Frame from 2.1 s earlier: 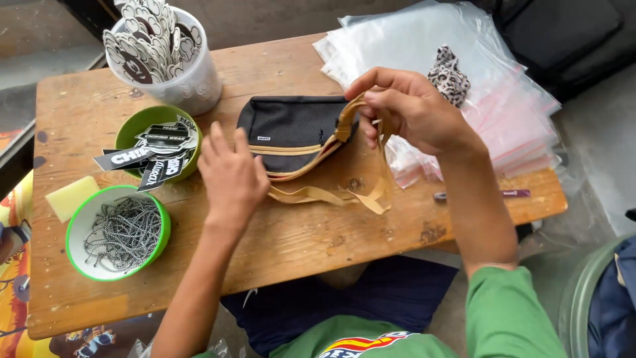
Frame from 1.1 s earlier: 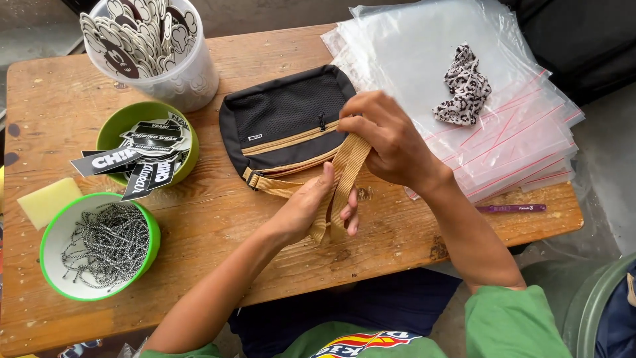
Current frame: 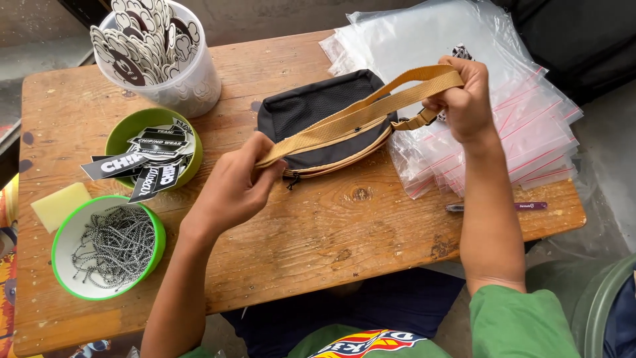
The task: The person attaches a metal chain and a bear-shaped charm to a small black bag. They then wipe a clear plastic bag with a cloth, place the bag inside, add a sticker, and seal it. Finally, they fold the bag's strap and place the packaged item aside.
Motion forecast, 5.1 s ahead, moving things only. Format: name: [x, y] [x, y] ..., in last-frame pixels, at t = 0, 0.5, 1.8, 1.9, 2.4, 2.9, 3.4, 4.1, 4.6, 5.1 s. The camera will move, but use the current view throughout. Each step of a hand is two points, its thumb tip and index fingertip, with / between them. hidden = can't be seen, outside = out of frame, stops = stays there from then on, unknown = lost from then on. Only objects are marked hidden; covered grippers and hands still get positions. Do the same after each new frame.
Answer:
small black bag with tan strap: [323, 119] [324, 123] [332, 118] [332, 120] [302, 131] [304, 128] [313, 135] [309, 134] [300, 126] [300, 130]
left hand: [283, 166]/[264, 164] [224, 147]/[224, 156] [235, 161]/[220, 163] [236, 163]/[223, 164] [215, 164]/[197, 165] [267, 168]/[260, 169] [283, 166]/[277, 182] [282, 167]/[276, 184] [265, 155]/[280, 184] [298, 190]/[295, 174]
right hand: [432, 95]/[449, 96] [425, 95]/[447, 99] [494, 46]/[478, 53] [488, 46]/[473, 65] [347, 156]/[351, 137] [403, 109]/[407, 102] [387, 122]/[391, 102] [383, 97]/[393, 93] [338, 154]/[341, 142] [350, 152]/[336, 149]

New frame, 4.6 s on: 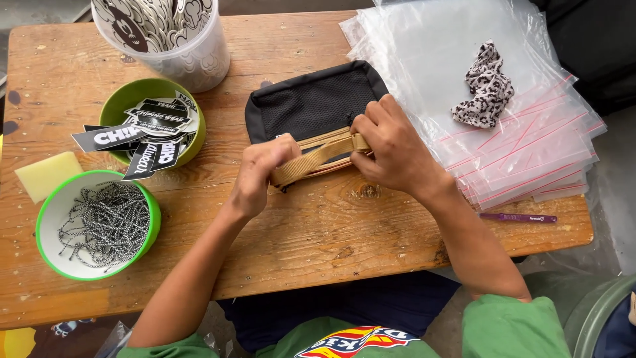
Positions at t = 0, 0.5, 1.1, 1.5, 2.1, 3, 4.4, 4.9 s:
small black bag with tan strap: [316, 114] [314, 118] [314, 130] [321, 121] [319, 117] [331, 125] stops
left hand: [277, 144]/[290, 175] [305, 182]/[304, 164] [301, 187]/[299, 173] [307, 159]/[303, 161] [312, 159]/[310, 168] [314, 199]/[312, 167] [312, 180]/[304, 165] [321, 198]/[308, 167]
right hand: [352, 148]/[356, 135] [368, 148]/[351, 142] [352, 175]/[347, 164] [346, 175]/[343, 170] [350, 150]/[346, 125] [369, 137]/[357, 132] [351, 160]/[344, 150] [345, 165]/[343, 152]

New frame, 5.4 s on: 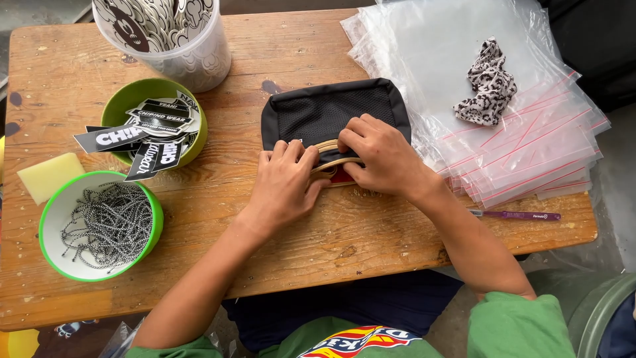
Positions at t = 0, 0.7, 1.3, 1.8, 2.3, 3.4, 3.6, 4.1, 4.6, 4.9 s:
small black bag with tan strap: [333, 125] [326, 122] [338, 146] [329, 169] [330, 170] [348, 187] stops
purple toothbrush: [511, 215] [511, 215] [511, 215] [511, 215] [511, 215] [511, 215] [520, 218] [463, 222] [399, 141] [385, 143]
left hand: [320, 181]/[311, 166] [291, 173]/[297, 153] [279, 156]/[285, 154] [278, 131]/[281, 141] [334, 190]/[323, 143] [307, 190]/[332, 157] [323, 187]/[328, 155] [327, 193]/[325, 152] [324, 195]/[329, 162] [324, 196]/[328, 163]
right hand: [347, 162]/[348, 153] [385, 152]/[367, 131] [345, 213]/[340, 180] [330, 162]/[344, 119] [318, 181]/[315, 134] [462, 152]/[459, 149] [545, 209]/[542, 200] [477, 238]/[480, 228] [413, 157]/[407, 149] [407, 146]/[395, 138]

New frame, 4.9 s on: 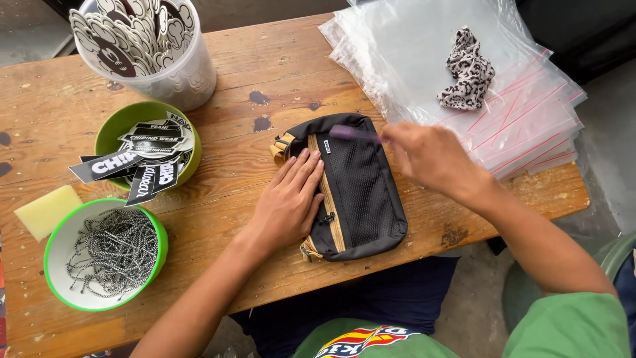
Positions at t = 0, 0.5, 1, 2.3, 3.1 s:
purple toothbrush: [378, 137] [396, 119] [395, 126] [377, 96] [390, 113]
left hand: [324, 196]/[324, 164] [325, 196]/[325, 163] [326, 198]/[326, 163] [338, 166]/[335, 119] [335, 170]/[317, 107]
right hand: [398, 137]/[386, 131] [414, 136]/[404, 132] [415, 137]/[409, 137] [388, 105]/[387, 100] [402, 120]/[403, 122]

